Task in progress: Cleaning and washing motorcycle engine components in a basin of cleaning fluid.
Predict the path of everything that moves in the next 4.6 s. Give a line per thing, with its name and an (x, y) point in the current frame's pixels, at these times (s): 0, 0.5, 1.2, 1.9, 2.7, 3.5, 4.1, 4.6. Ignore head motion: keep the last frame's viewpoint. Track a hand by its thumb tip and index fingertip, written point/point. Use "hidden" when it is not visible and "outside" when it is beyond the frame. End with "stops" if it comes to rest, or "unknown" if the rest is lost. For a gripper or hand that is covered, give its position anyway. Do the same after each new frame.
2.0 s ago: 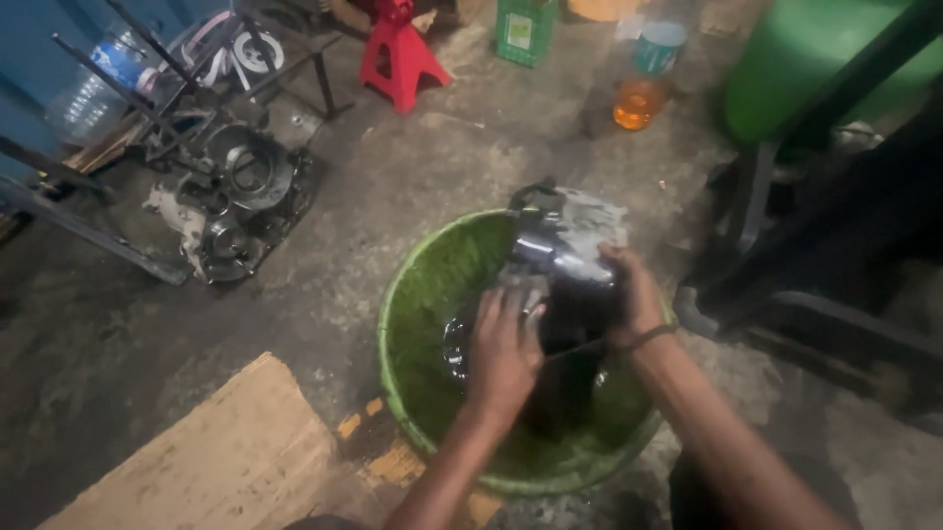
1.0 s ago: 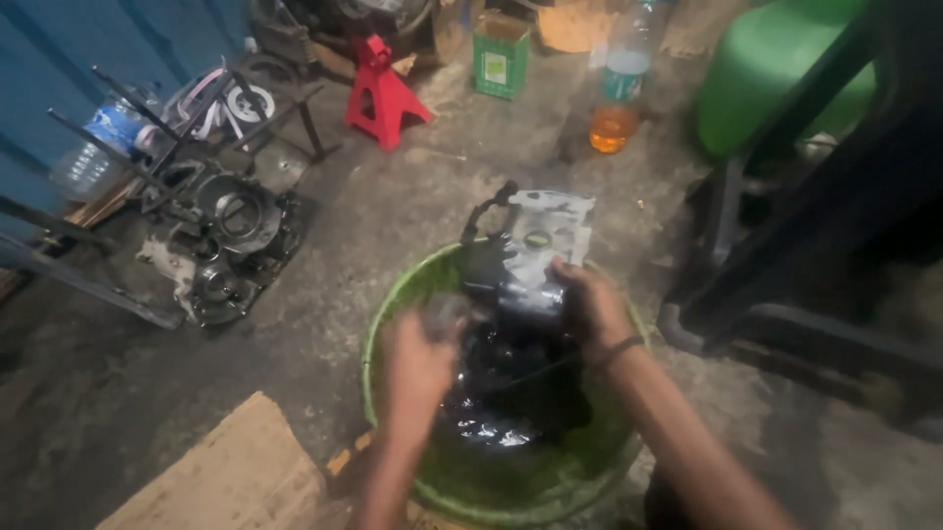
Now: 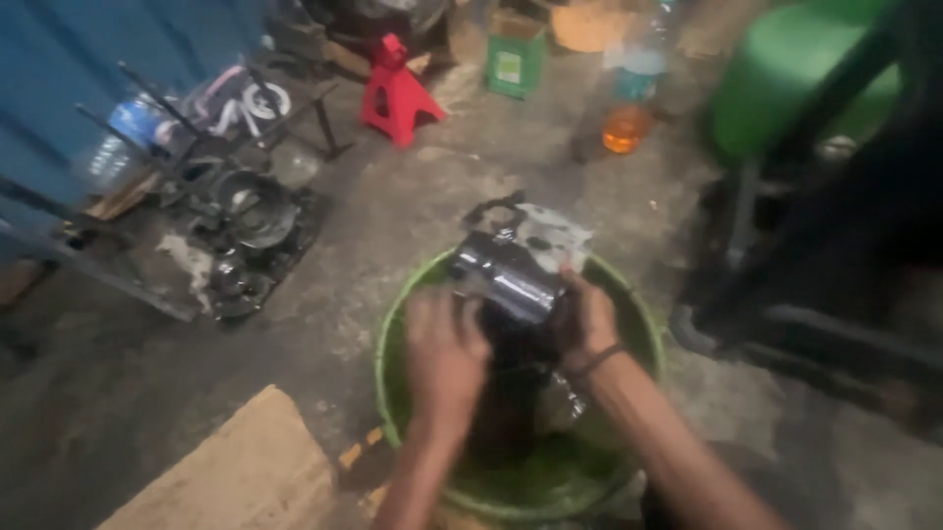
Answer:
black metal engine cover: (519, 294) (532, 308) (544, 311) (543, 317) (589, 298) (536, 294) (510, 286) (485, 323)
small grey scrubbing pad: (460, 306) (468, 301) (487, 318) (466, 340) hidden (437, 332) (493, 295) (479, 288)
left hand: (484, 315)/(474, 289) (485, 312)/(468, 291) (486, 328)/(487, 306) (477, 340)/(452, 322) (451, 377)/(447, 369) (457, 333)/(447, 329) (496, 325)/(481, 294) (499, 312)/(483, 276)
right hand: (571, 270)/(556, 279) (574, 277)/(566, 288) (589, 279)/(573, 284) (594, 286)/(573, 292) (630, 260)/(616, 270) (574, 259)/(560, 264) (534, 285)/(525, 300) (535, 279)/(496, 310)

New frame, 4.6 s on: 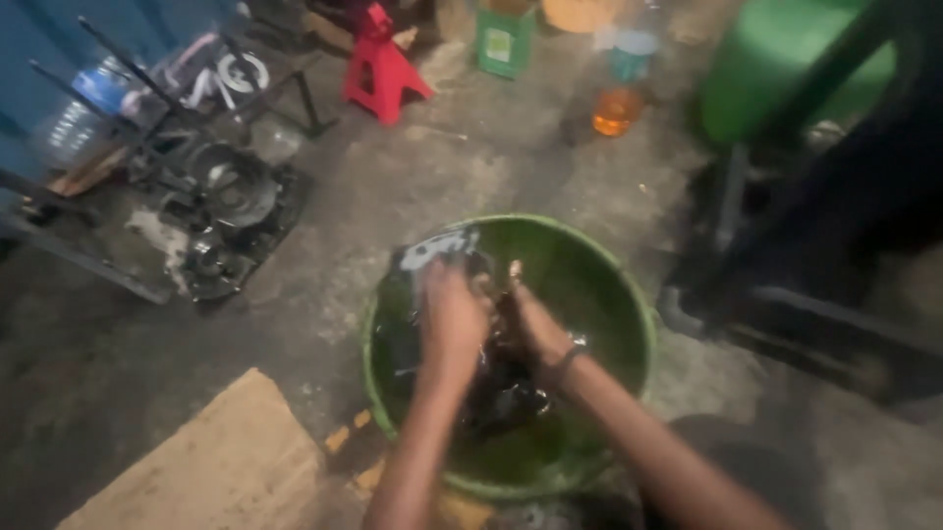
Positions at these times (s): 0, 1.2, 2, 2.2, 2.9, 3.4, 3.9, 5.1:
black metal engine cover: (474, 309) (501, 314) (505, 323) (520, 345) (513, 358) (508, 347) (494, 366) (486, 356)
small grey scrubbing pad: (469, 274) (380, 321) hidden hidden hidden (459, 285) (432, 298) (428, 291)
left hand: (489, 297)/(473, 261) (406, 317)/(378, 313) (407, 418)/(405, 413) (436, 450)/(436, 436) (495, 328)/(480, 292) (458, 306)/(439, 264) (453, 313)/(428, 283) (436, 293)/(415, 288)
right hand: (524, 264)/(485, 295) (540, 284)/(539, 283) (569, 273)/(567, 294) (570, 286)/(569, 292) (515, 308)/(504, 298) (476, 304)/(470, 276) (478, 315)/(476, 289) (479, 313)/(476, 289)

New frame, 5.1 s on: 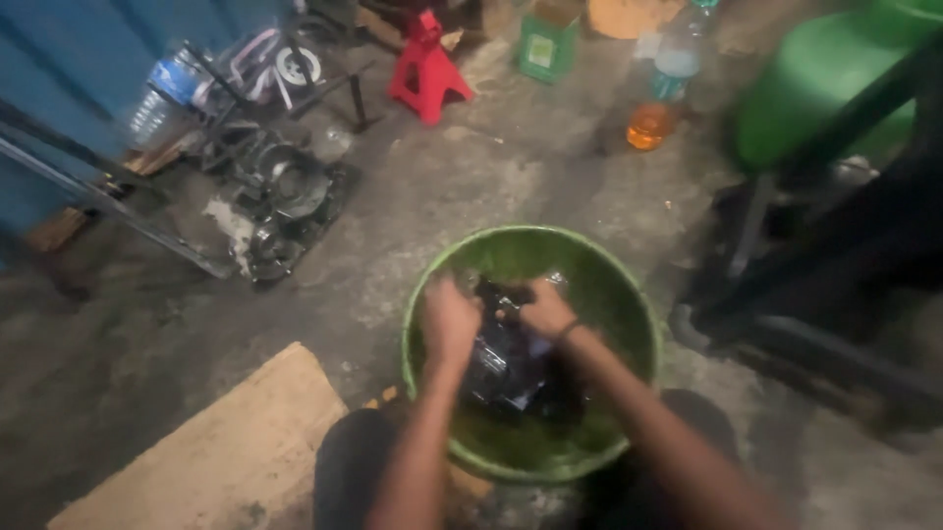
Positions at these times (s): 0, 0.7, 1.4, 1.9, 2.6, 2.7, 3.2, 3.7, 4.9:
black metal engine cover: (508, 346) (518, 330) (520, 331) (508, 309) (511, 299) (516, 309) (519, 303) (524, 305) (535, 324)
small grey scrubbing pad: (463, 284) (451, 293) (480, 302) (516, 318) (522, 322) (515, 346) hidden hidden (500, 273)
left hand: (470, 288)/(451, 280) (473, 300)/(463, 288) (501, 321)/(495, 301) (522, 347)/(509, 309) (544, 353)/(526, 316) (538, 362)/(517, 331) (552, 362)/(526, 321) (530, 318)/(508, 280) (482, 303)/(476, 260)
right hand: (506, 307)/(505, 284) (521, 286)/(521, 272) (524, 277)/(523, 269) (525, 272)/(522, 267) (538, 265)/(535, 258) (535, 268)/(531, 261) (540, 272)/(535, 264) (536, 266)/(530, 261) (545, 275)/(543, 266)

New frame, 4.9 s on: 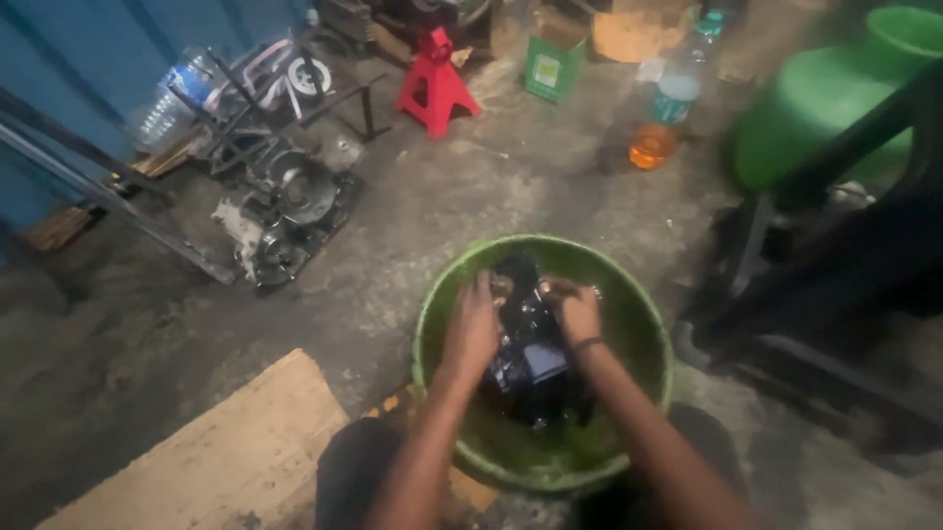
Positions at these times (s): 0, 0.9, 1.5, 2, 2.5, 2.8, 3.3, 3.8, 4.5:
black metal engine cover: (530, 339) (529, 322) (521, 327) (526, 329) (528, 337) (513, 333) (524, 327) (552, 319) (596, 308)
small grey scrubbing pad: (497, 287) (403, 330) (447, 302) (457, 277) (450, 288) (447, 272) (444, 279) (435, 318) hidden
left hand: (478, 316)/(474, 273) (409, 330)/(389, 313) (452, 296)/(432, 277) (482, 291)/(465, 267) (484, 298)/(454, 270) (454, 277)/(446, 260) (449, 283)/(436, 262) (448, 316)/(433, 312) (477, 353)/(471, 359)
right hand: (542, 290)/(539, 281) (565, 273)/(563, 267) (553, 276)/(556, 267) (546, 289)/(548, 282) (545, 290)/(545, 280) (543, 292)/(545, 283) (558, 289)/(554, 285) (600, 270)/(609, 267) (648, 283)/(648, 281)

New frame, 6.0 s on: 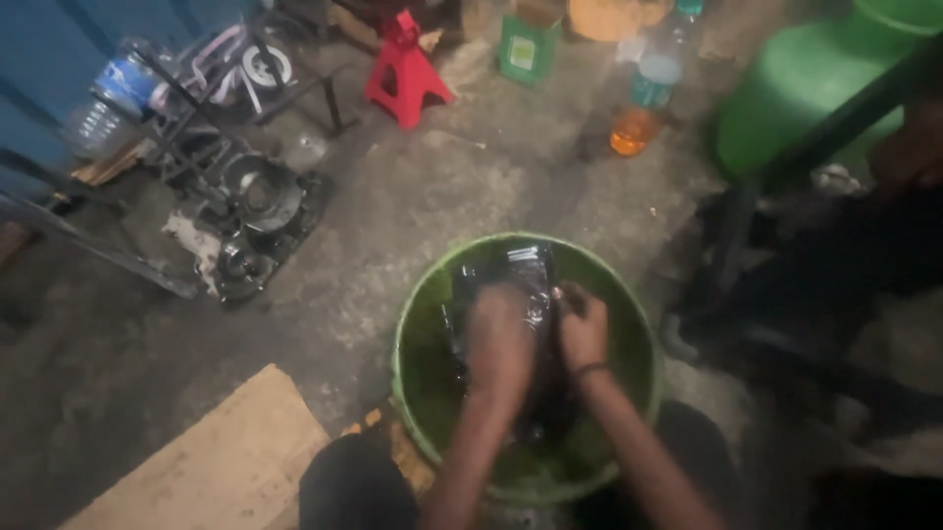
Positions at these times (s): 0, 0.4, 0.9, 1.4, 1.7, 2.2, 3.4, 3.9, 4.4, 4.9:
black metal engine cover: (528, 331) (523, 338) (519, 345) (501, 324) (525, 320) (514, 323) (594, 305) (577, 315) (572, 360) (596, 377)
small grey scrubbing pad: hidden hidden hidden hidden (497, 330) (508, 371) (525, 344) (453, 347) (584, 395) (515, 349)
left hand: (509, 311)/(507, 289) (493, 307)/(486, 284) (526, 311)/(518, 286) (542, 352)/(536, 317) (510, 365)/(498, 333) (516, 385)/(518, 368) (521, 361)/(509, 345) (468, 347)/(461, 335) (607, 397)/(598, 381) (522, 363)/(512, 345)
right hand: (556, 293)/(556, 283) (554, 295)/(555, 287) (555, 304)/(553, 290) (549, 298)/(547, 286) (560, 289)/(562, 281) (551, 288)/(553, 280) (640, 284)/(636, 289) (641, 276)/(629, 279) (580, 248)/(581, 245) (620, 305)/(613, 281)

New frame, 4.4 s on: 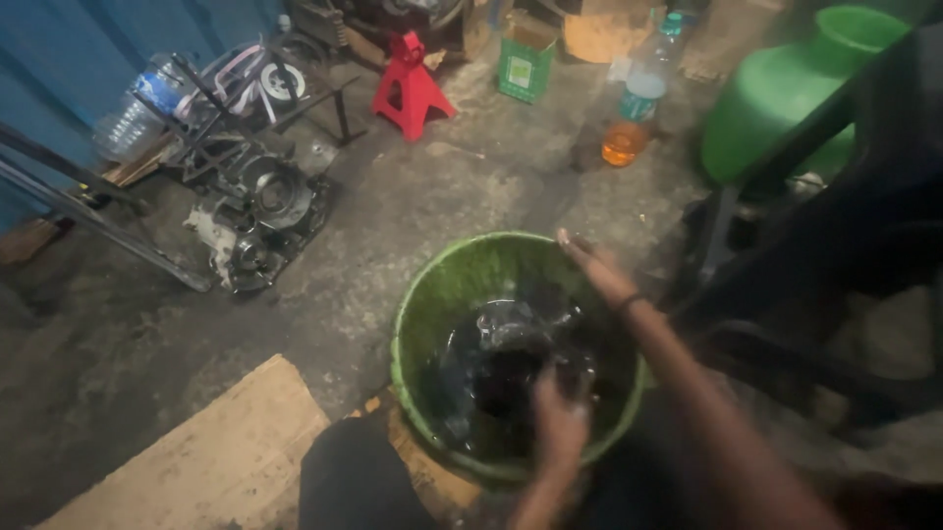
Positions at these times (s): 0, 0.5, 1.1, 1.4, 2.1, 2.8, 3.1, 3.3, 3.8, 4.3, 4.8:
black metal engine cover: (560, 346) (580, 354) (535, 352) (527, 347) (510, 346) (514, 349) (505, 347) (507, 351) (513, 349) (514, 349) (520, 349)
small grey scrubbing pad: (570, 374) (506, 333) (477, 319) (465, 314) (537, 278) (587, 310) (542, 319) (560, 318) hidden hidden hidden
left hand: (591, 373)/(583, 361) (513, 345)/(504, 329) (431, 371)/(432, 363) (476, 316)/(457, 303) (550, 287)/(533, 277) (586, 309)/(573, 300) (560, 319)/(553, 313) (571, 316)/(554, 312) (566, 338)/(559, 316) (556, 351)/(561, 341) (576, 366)/(570, 338)
right hand: (565, 241)/(567, 241) (601, 287)/(594, 267) (595, 294)/(584, 286) (592, 305)/(580, 287) (592, 322)/(576, 291) (596, 317)/(587, 293) (587, 321)/(573, 290) (589, 316)/(582, 289) (579, 293)/(576, 278) (572, 287)/(574, 277) (588, 287)/(596, 283)

